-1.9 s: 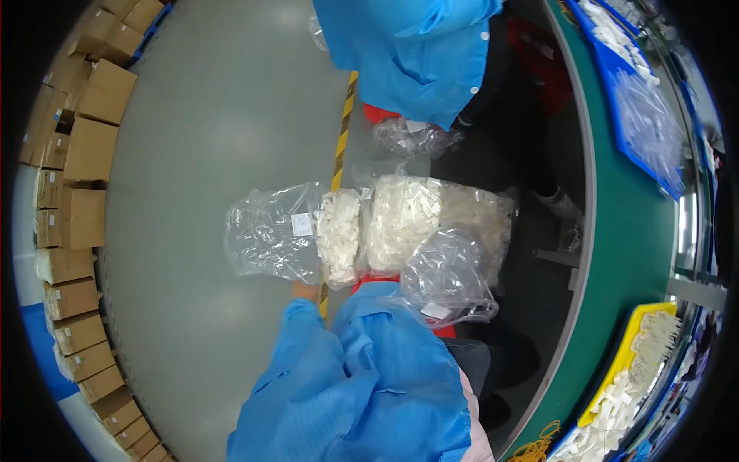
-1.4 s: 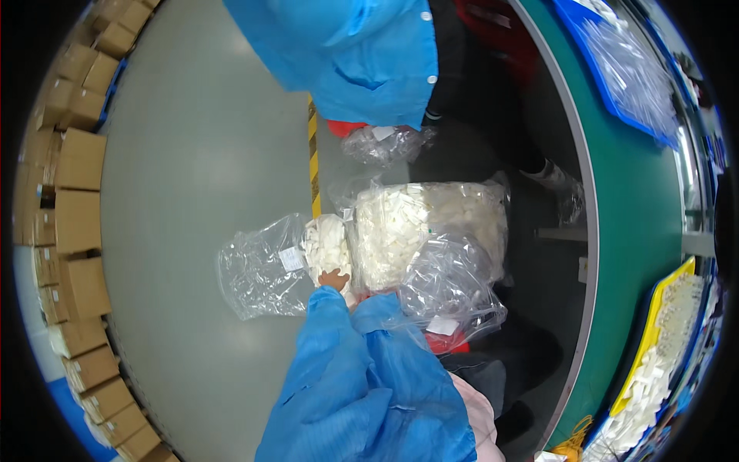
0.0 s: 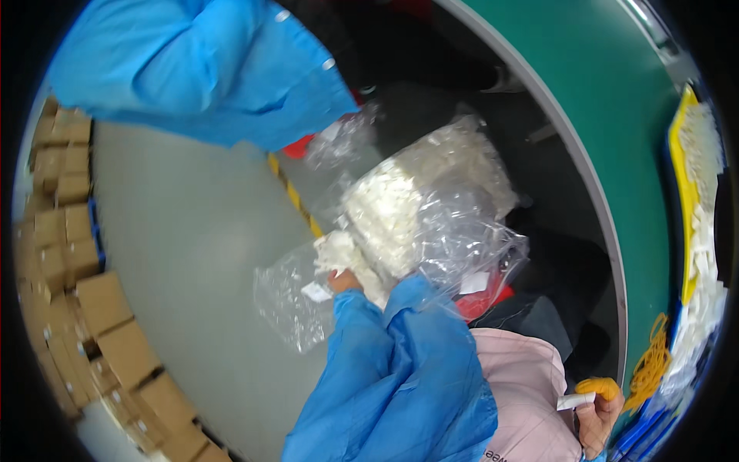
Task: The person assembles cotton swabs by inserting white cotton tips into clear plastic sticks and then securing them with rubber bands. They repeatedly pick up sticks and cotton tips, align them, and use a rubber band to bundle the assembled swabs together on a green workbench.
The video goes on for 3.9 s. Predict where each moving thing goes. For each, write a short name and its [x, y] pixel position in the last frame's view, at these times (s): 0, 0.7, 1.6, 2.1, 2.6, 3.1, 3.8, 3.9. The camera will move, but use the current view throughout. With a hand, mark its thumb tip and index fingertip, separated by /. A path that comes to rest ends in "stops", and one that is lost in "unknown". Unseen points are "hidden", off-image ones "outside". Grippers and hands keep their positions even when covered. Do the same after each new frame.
small clear bag of white pieces: [323, 284] [339, 261] [336, 232] [337, 233] [365, 241] [430, 258] [423, 237] [423, 239]
white cotton piece: [575, 401] [591, 388] [565, 388] [563, 381] [567, 358] hidden hidden hidden
left hand: [346, 268]/[335, 266] [430, 245]/[432, 239] [352, 223]/[345, 236] [368, 231]/[372, 229] [432, 308]/[435, 306] [437, 345]/[437, 340] [411, 337]/[414, 329] [401, 341]/[406, 332]
right hand: [583, 401]/[585, 388] [594, 393]/[597, 374] [574, 386]/[569, 374] [574, 380]/[567, 372] [577, 332]/[573, 305] [483, 194]/[503, 179] [459, 260]/[458, 257] [454, 277]/[451, 273]

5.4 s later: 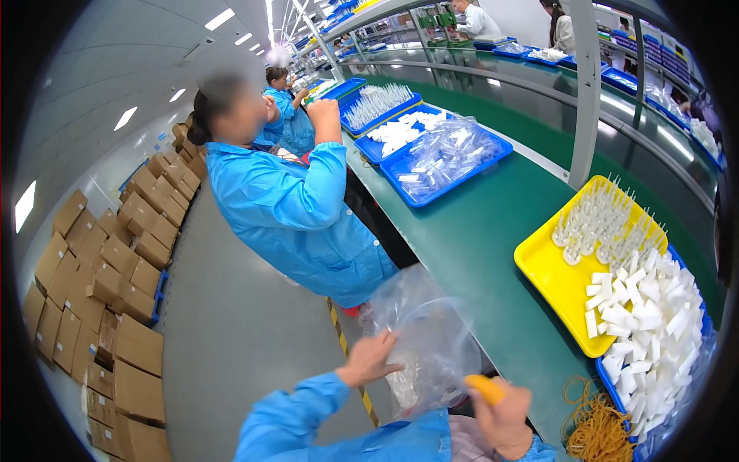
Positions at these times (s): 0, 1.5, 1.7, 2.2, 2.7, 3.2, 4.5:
white pronged plastic holder: hidden hidden hidden hidden [574, 235] [598, 319] outside
left hand: [400, 369]/[399, 327] [471, 285]/[466, 275] [436, 286]/[428, 276] [567, 294]/[568, 289] [563, 247]/[566, 237] [590, 322]/[593, 306] outside
right hand: [474, 390]/[471, 387] [523, 403]/[524, 401] [483, 426]/[481, 418] outside outside outside outside

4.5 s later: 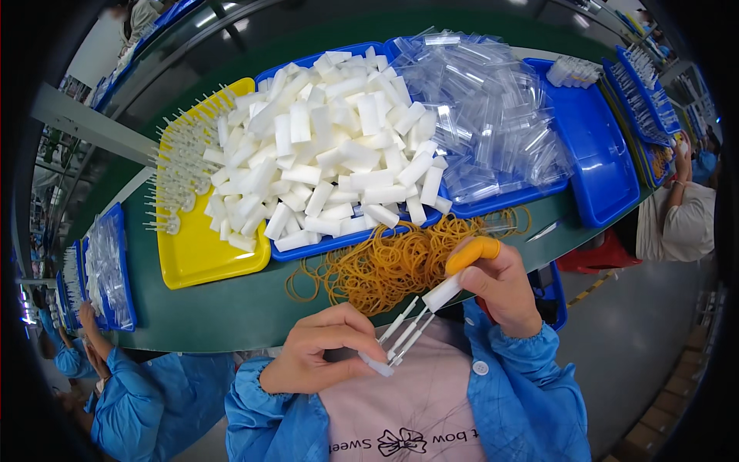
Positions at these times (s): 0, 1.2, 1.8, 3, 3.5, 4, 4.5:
white pronged plastic holder: [393, 344] [342, 302] [370, 313] [366, 307] [367, 307] [360, 300] [340, 291]
white cotton piece: [442, 293] [355, 298] hidden hidden hidden hidden hidden
white cotton piece: hidden [387, 236] [391, 280] hidden hidden hidden hidden
white cotton piece: hidden hidden hidden [405, 225] [388, 248] hidden hidden
left hand: [371, 372]/[380, 354] [326, 326]/[322, 306] [348, 341]/[360, 336] [351, 334]/[349, 327] [354, 333]/[357, 329] [342, 325]/[332, 309] [322, 314]/[313, 298]
right hand: [460, 275]/[452, 267] [406, 239]/[407, 219] [403, 274]/[395, 255] [417, 204]/[399, 194] [397, 229]/[390, 217] [402, 289]/[406, 265] unknown

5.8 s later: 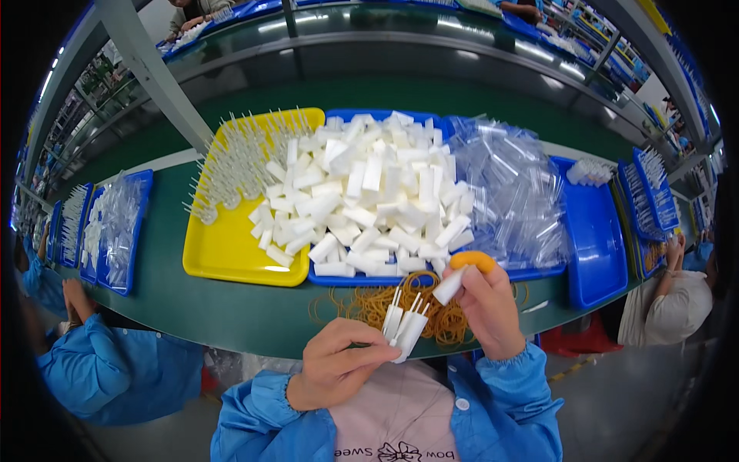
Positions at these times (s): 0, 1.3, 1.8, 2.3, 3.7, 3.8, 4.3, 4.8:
white cotton piece: [450, 285] [438, 313] [417, 337] hidden hidden hidden hidden hidden
white cotton piece: hidden hidden hidden hidden [440, 253] [437, 263] [412, 289] [411, 289]
left hand: [379, 357]/[394, 349] [382, 371]/[406, 361] [385, 364]/[402, 353] [377, 342]/[380, 324] [373, 352]/[388, 340] [374, 353]/[391, 341] [380, 362]/[399, 348] [374, 362]/[400, 350]
right hand: [466, 270]/[454, 257] [448, 294]/[442, 289] [421, 325]/[420, 314] [446, 270]/[448, 253] [437, 256]/[437, 243] [440, 255]/[437, 241] [427, 272]/[418, 264] [427, 282]/[414, 273]

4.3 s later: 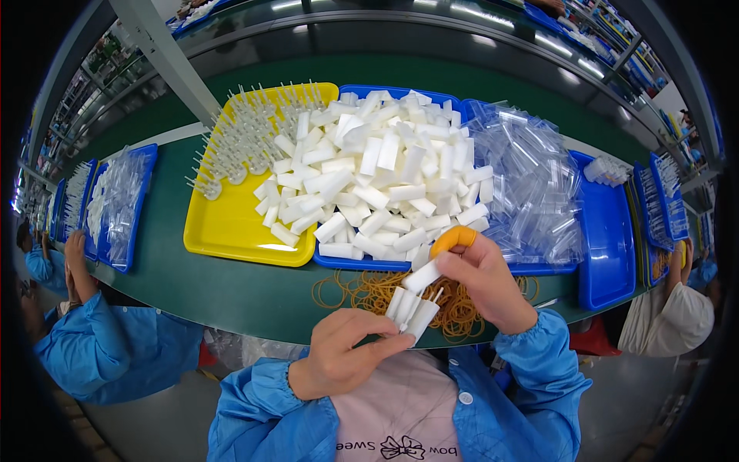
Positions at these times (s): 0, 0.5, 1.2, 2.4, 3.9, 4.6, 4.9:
white pronged plastic holder: [410, 315] [409, 315] [413, 319] [358, 290] [421, 315] [411, 321] [408, 320]
white cotton piece: [424, 276] [424, 276] [438, 290] hidden hidden hidden hidden
clear plastic sleeve: hidden hidden hidden hidden [483, 312] [464, 323] [460, 327]
left hand: [385, 351]/[407, 339] [378, 351]/[408, 340] [385, 356]/[411, 343] [342, 304]/[333, 253] [419, 339]/[416, 288] [416, 338]/[416, 304] [409, 341]/[414, 308]
right hand: [441, 259]/[432, 250] [441, 270]/[428, 259] [448, 269]/[438, 268] [517, 269]/[524, 254] [469, 328]/[501, 284] [466, 333]/[484, 306] [465, 331]/[479, 311]

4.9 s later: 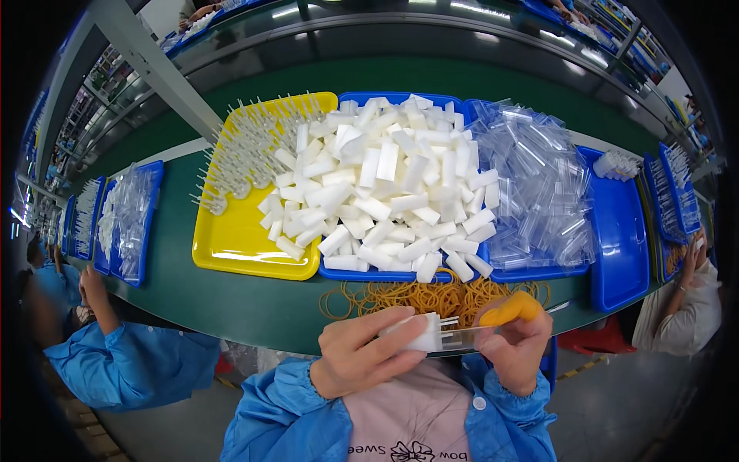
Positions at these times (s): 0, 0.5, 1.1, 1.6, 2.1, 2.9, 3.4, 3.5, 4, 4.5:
white pronged plastic holder: [412, 333] [410, 332] [424, 329] [418, 317] [429, 323] [408, 305] [428, 314] [433, 315] [438, 321] [439, 322]
clear plastic sleeve: [464, 338] [460, 335] [466, 329] [472, 315] [448, 334] [416, 318] [435, 328] hidden hidden hidden
clear plastic sleeve: hidden hidden hidden hidden hidden hidden [509, 288] [506, 290] [490, 300] [473, 312]
left hand: [414, 353]/[416, 321] [413, 346]/[421, 322] [396, 351]/[395, 297] [397, 342]/[392, 301] [406, 347]/[403, 309] [385, 329]/[379, 292] [405, 340]/[402, 304] [410, 343]/[405, 307] [417, 352]/[419, 307] [418, 354]/[429, 321]
right hand: [470, 343]/[483, 321] [464, 335]/[475, 320] [480, 326]/[489, 307] [488, 320]/[497, 299] [468, 337]/[476, 320] [511, 255]/[509, 237] [517, 291]/[520, 262] [514, 293]/[520, 263] [498, 310]/[510, 274] [484, 321]/[494, 293]

